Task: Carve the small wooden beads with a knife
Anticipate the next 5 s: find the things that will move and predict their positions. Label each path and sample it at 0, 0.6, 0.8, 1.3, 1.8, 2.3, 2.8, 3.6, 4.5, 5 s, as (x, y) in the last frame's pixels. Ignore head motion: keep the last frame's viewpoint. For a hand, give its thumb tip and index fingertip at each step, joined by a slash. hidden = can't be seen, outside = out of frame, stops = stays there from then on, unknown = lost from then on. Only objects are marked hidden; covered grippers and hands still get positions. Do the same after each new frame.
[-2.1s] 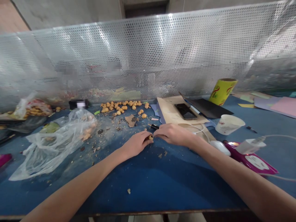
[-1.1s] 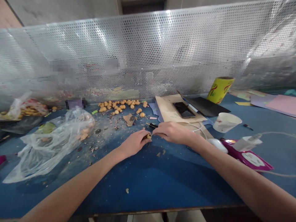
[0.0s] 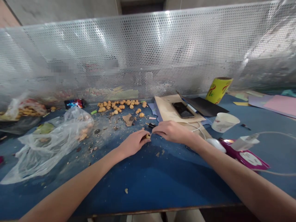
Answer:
left hand: (150, 139)/(149, 140) (151, 139)/(150, 140) (151, 139)/(150, 140) (151, 139)/(150, 140) (151, 139)/(149, 140) (150, 139)/(149, 139) (151, 139)/(150, 139) (149, 138)/(150, 134) (150, 138)/(148, 135) (151, 138)/(151, 136)

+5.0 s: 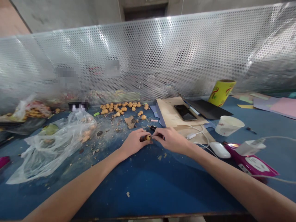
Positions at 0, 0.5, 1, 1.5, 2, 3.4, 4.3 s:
left hand: (153, 141)/(153, 138) (153, 142)/(153, 139) (153, 142)/(153, 139) (152, 142)/(152, 139) (152, 142)/(153, 139) (144, 137)/(151, 133) (148, 138)/(153, 134)

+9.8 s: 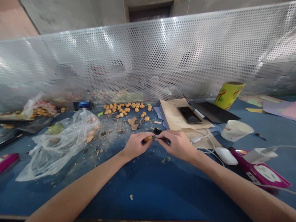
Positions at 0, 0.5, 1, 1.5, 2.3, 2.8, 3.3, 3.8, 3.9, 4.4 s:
left hand: (152, 140)/(155, 135) (152, 140)/(155, 136) (152, 141)/(154, 136) (153, 141)/(154, 136) (155, 143)/(155, 138) (156, 144)/(151, 141) stops

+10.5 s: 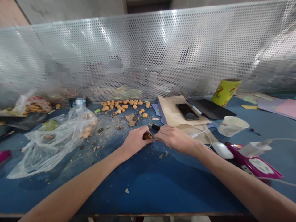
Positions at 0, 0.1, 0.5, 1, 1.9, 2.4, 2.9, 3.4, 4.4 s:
small thin carving knife: (156, 138) (155, 138) (155, 137) (156, 136) (155, 137) (159, 134) (155, 131) (156, 134) (155, 135)
left hand: (155, 141)/(148, 138) (154, 141)/(147, 137) (154, 140)/(147, 137) (154, 140)/(147, 137) (154, 140)/(147, 138) (155, 140)/(147, 137) (153, 140)/(150, 133) (152, 138)/(152, 134) (149, 137)/(152, 134)
right hand: (158, 138)/(156, 140) (157, 138)/(156, 140) (155, 137)/(156, 138) (154, 136)/(156, 137) (155, 136)/(156, 137) (157, 134)/(158, 136) (155, 131)/(156, 134) (157, 135)/(154, 136) (154, 135)/(154, 137)

